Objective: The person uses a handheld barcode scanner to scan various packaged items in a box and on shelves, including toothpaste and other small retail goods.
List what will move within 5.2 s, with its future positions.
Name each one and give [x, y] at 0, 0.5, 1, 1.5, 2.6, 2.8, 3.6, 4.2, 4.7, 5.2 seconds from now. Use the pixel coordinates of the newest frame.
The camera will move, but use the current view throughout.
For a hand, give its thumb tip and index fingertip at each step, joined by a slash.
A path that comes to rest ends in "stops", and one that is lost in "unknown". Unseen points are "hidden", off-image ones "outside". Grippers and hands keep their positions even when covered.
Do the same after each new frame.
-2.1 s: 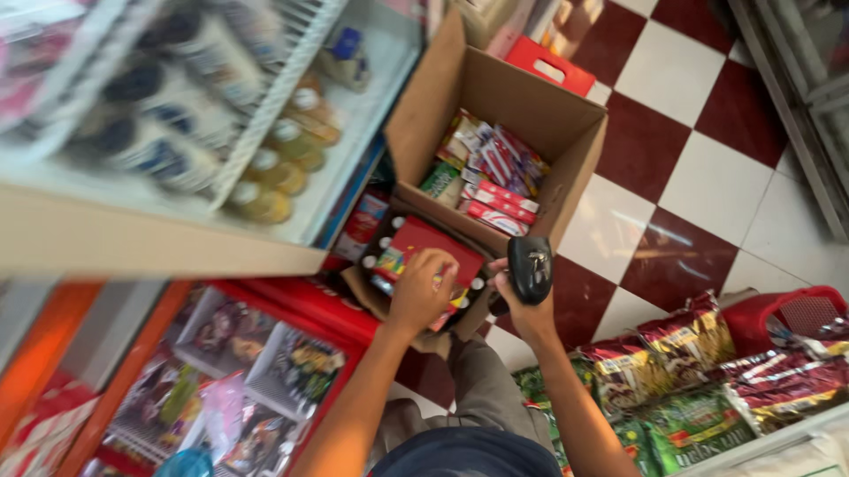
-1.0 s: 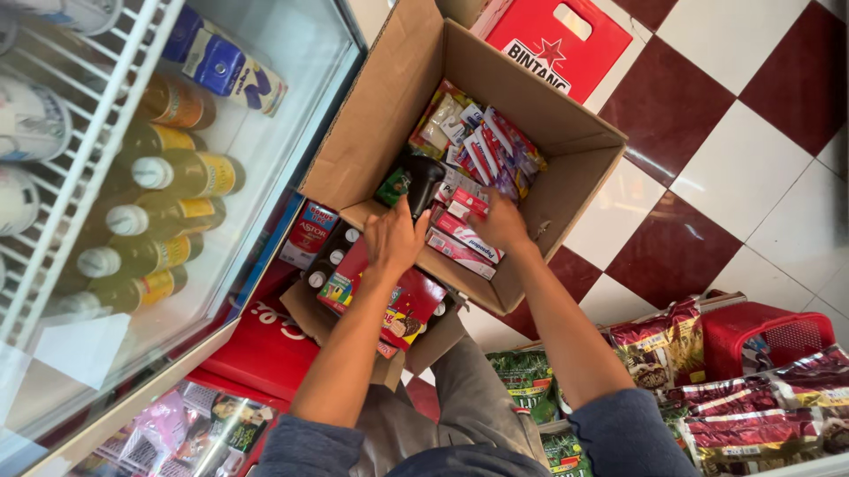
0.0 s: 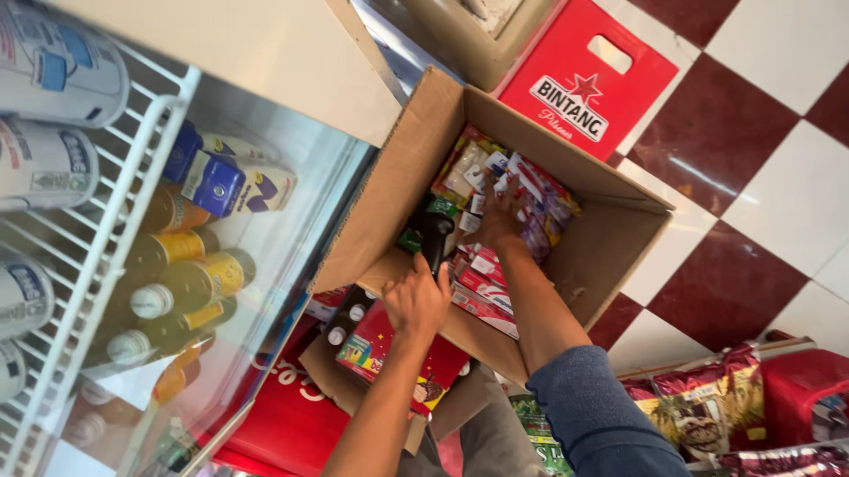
black handheld barcode scanner: [434, 241] [440, 241] [430, 246] [438, 243] [423, 301] [379, 356] outside [166, 470] [170, 458] [244, 358]
purple Ciptadent toothbrush pack: hidden hidden hidden hidden [589, 269] [543, 284] [166, 331] [180, 365] [143, 394] [161, 406]
purple Ciptadent toothbrush pack: hidden hidden hidden hidden [602, 234] [554, 246] [125, 295] [52, 300] stops
red Formula toothbrush pack: hidden hidden hidden hidden [581, 298] [535, 315] hidden hidden hidden hidden
left hand: [443, 265]/[417, 255] [449, 266]/[423, 257] [442, 271]/[418, 266] [448, 270]/[424, 264] [423, 352]/[410, 315] [378, 421]/[364, 376] outside outside/[179, 476] outside [231, 425]/[168, 426]
right hand: [462, 245]/[488, 171] [477, 223]/[494, 178] [487, 201]/[483, 181] [532, 193]/[548, 174] [650, 266]/[674, 257] [630, 292]/[662, 278] [183, 300]/[196, 268] [181, 319]/[180, 295] [215, 453]/[195, 417] [231, 379]/[222, 363]

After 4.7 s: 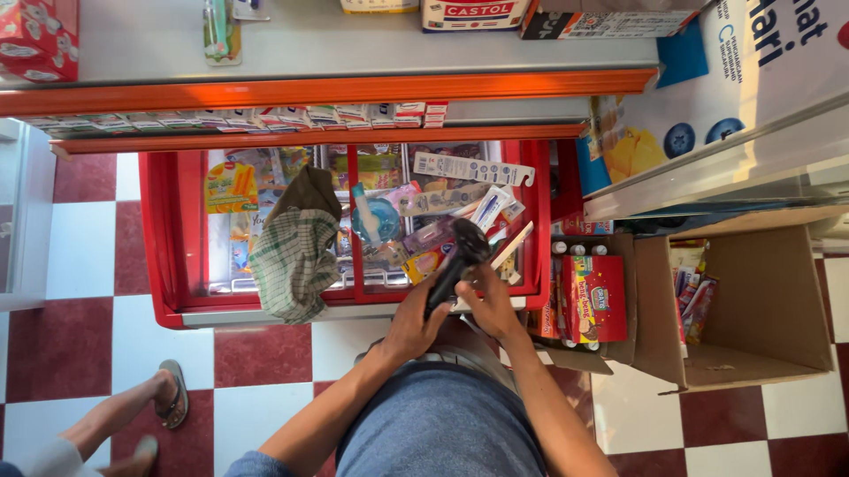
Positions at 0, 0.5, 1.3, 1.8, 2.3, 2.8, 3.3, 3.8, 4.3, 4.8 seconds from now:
black handheld barcode scanner: [460, 258] [527, 251] [517, 233] [507, 232] [441, 220] [346, 137] [276, 75] [266, 65] [364, 129] [440, 199]
purple Ciptadent toothbrush pack: [483, 220] [484, 232] [472, 232] [466, 238] [377, 200] [273, 98] [210, 38] [190, 21] stops
left hand: [447, 305]/[437, 270] [476, 281]/[468, 246] [472, 240]/[481, 229] [448, 244]/[467, 230] [396, 217]/[379, 199] [300, 197]/[300, 192] [222, 127]/[233, 131] [197, 75]/[206, 86] [277, 163]/[278, 161] [387, 231]/[361, 184]
right hand: [461, 285]/[464, 260] [506, 256]/[508, 246] [500, 246]/[493, 239] [486, 247]/[486, 241] [419, 249]/[419, 231] [317, 159]/[325, 146] [247, 101]/[246, 75] [238, 88]/[240, 62] [337, 147]/[335, 126] [420, 210]/[424, 191]

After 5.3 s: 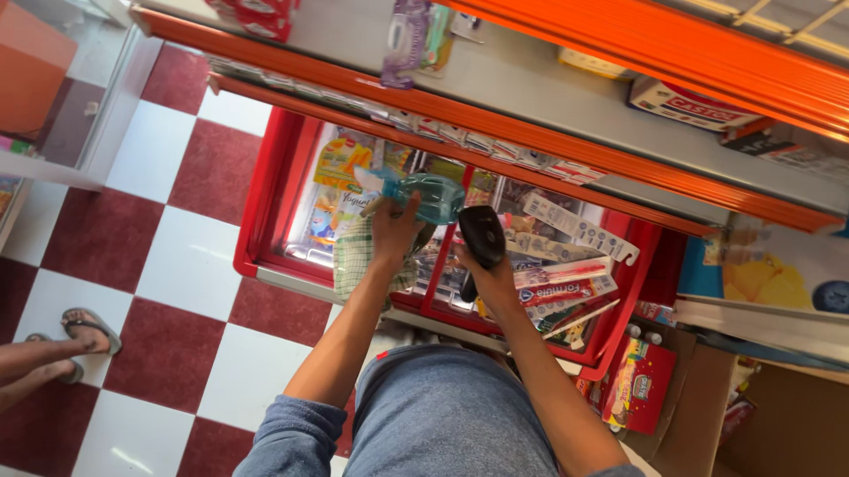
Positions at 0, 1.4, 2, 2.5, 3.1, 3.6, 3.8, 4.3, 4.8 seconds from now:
black handheld barcode scanner: [480, 242] [537, 262] [478, 279] [527, 257] [501, 277] [496, 266] [469, 267] [431, 272] [415, 266]
red and green toothbrush pack: [544, 248] [509, 239] [443, 279] [478, 235] [464, 293] [458, 268] [434, 272] [406, 241] [405, 224]
green checkered cloth: [361, 258] [361, 258] [374, 243] [460, 288] [404, 265] [361, 282] [305, 296] stops
left hand: [417, 196]/[412, 207] [478, 299]/[479, 300] [375, 258]/[363, 250] [472, 326]/[465, 301] [429, 262]/[412, 222] [420, 258]/[372, 227] [435, 273]/[432, 250] [408, 247]/[420, 241] [407, 249]/[421, 236]
right hand: [460, 251]/[464, 239] [506, 264]/[519, 253] [457, 299]/[460, 285] [496, 273]/[497, 253] [472, 295]/[471, 278] [468, 281]/[467, 264] [446, 287]/[444, 266] [406, 291]/[410, 286] [391, 283]/[397, 282]

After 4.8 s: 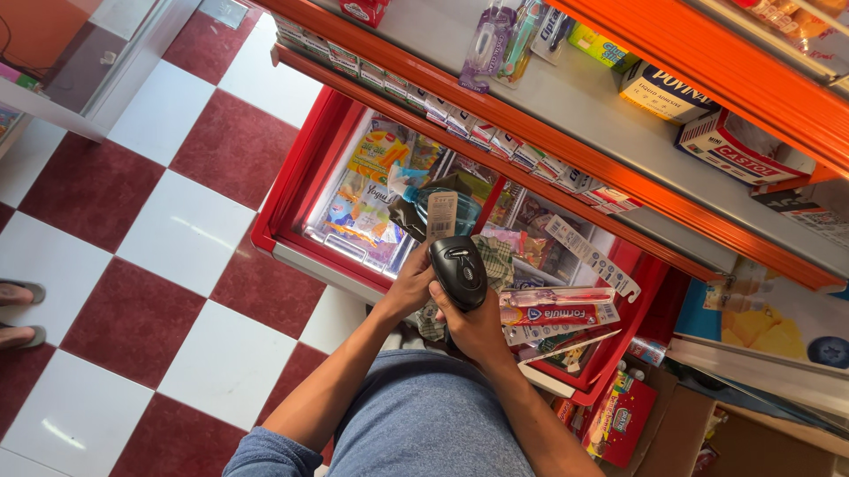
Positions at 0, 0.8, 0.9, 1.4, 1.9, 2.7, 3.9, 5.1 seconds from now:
black handheld barcode scanner: [458, 276] [497, 251] [507, 239] [564, 134] [565, 129] [610, 350] [668, 356] [514, 269]
red and green toothbrush pack: [440, 232] [463, 188] [474, 169] [524, 90] [532, 72] [523, 63] stops
purple Ciptadent toothbrush pack: [592, 256] [592, 256] [592, 256] [592, 256] [592, 256] [592, 256] [582, 320] [474, 256]
left hand: [445, 257]/[457, 246] [468, 193]/[464, 186] [480, 182]/[477, 170] [499, 149]/[497, 152] [513, 97]/[501, 116] [589, 333]/[589, 323] [584, 321]/[580, 298] [467, 251]/[481, 256]
right hand: [434, 288]/[436, 288] [462, 264]/[470, 246] [470, 246]/[479, 231] [526, 132]/[538, 122] [529, 126]/[555, 93] [589, 340]/[598, 333] [650, 355]/[647, 338] [485, 280]/[486, 273]

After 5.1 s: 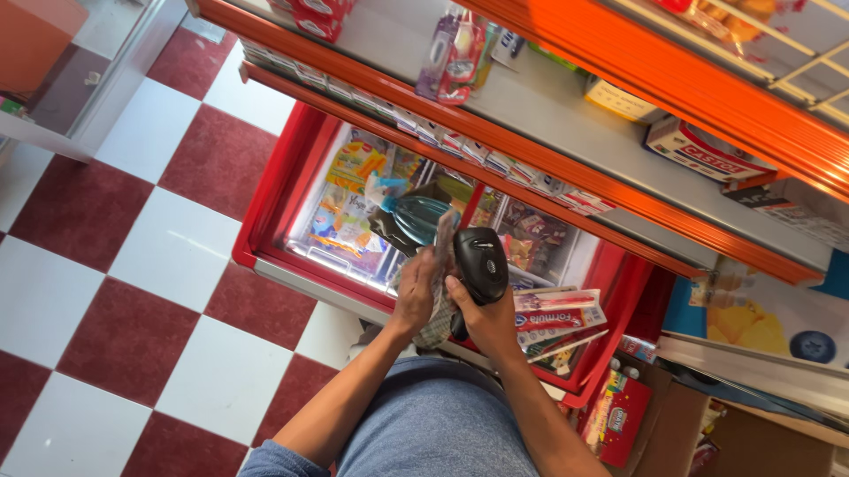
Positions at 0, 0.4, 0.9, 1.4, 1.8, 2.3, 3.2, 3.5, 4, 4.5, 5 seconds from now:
black handheld barcode scanner: [479, 269] [448, 245] [483, 130] [465, 120] [485, 169] [574, 344] [600, 363] [596, 347] [568, 292] [489, 276] [403, 244]
purple Ciptadent toothbrush pack: [442, 258] [403, 192] [435, 87] [438, 54] [449, 55] stops
purple and red toothbrush pack: [550, 299] [550, 299] [550, 299] [550, 299] [550, 299] [550, 299] [563, 305] [567, 295] [509, 294] [443, 250] [390, 211]
left hand: [434, 254]/[449, 258] [412, 190]/[404, 167] [415, 171]/[411, 140] [412, 92]/[416, 71] [415, 118]/[414, 112] [506, 325]/[506, 321] [524, 322]/[529, 309] [529, 312]/[528, 303] [503, 322]/[510, 305] [448, 263]/[455, 247] [397, 255]/[402, 224]
right hand: [449, 282]/[452, 275] [420, 261]/[426, 248] [442, 132]/[454, 120] [429, 125]/[451, 99] [449, 168]/[463, 145] [547, 341]/[556, 331] [576, 363]/[575, 358] [571, 346]/[574, 338] [533, 296]/[538, 293] [460, 284]/[464, 273] [373, 264]/[378, 266]

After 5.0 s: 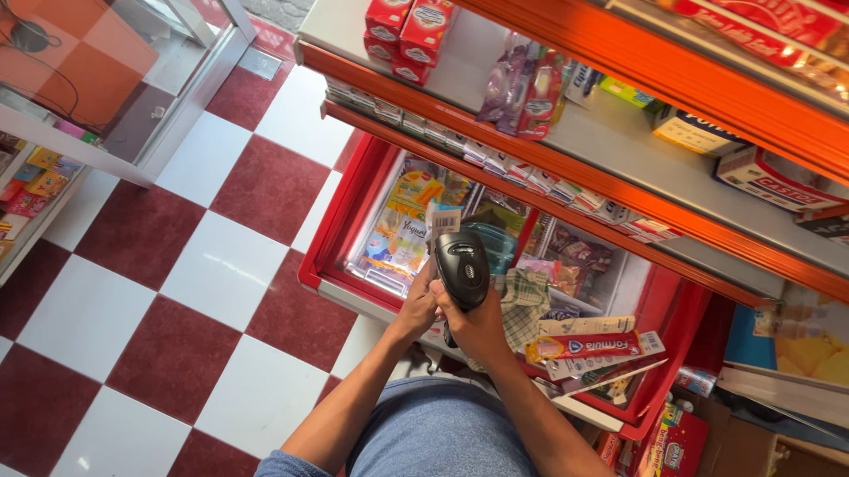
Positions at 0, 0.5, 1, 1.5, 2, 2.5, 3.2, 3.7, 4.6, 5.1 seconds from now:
black handheld barcode scanner: [462, 270] [470, 261] [517, 238] [563, 178] [567, 167] [610, 325] [627, 381] [649, 372] [616, 341] [569, 278]
purple and red toothbrush pack: [442, 236] [428, 234] [486, 157] [526, 115] [531, 82] [528, 96] stops
colorful toothbrush pack with cream back: [584, 326] [584, 326] [584, 326] [584, 326] [584, 326] [593, 327] [606, 328] [606, 323] [561, 300] [530, 204]
left hand: [450, 278]/[453, 248] [429, 253]/[447, 246] [476, 210]/[468, 168] [499, 171]/[500, 173] [517, 119]/[505, 137] [579, 309]/[570, 319] [595, 334]/[612, 317] [618, 335]/[613, 325] [580, 311]/[575, 300] [523, 249]/[518, 212]
right hand: [434, 288]/[436, 290] [435, 276]/[439, 270] [479, 242]/[490, 229] [527, 177]/[533, 165] [531, 167]/[542, 149] [585, 316]/[595, 307] [610, 372]/[618, 363] [621, 372]/[621, 363] [584, 341]/[585, 336] [529, 278]/[539, 266]

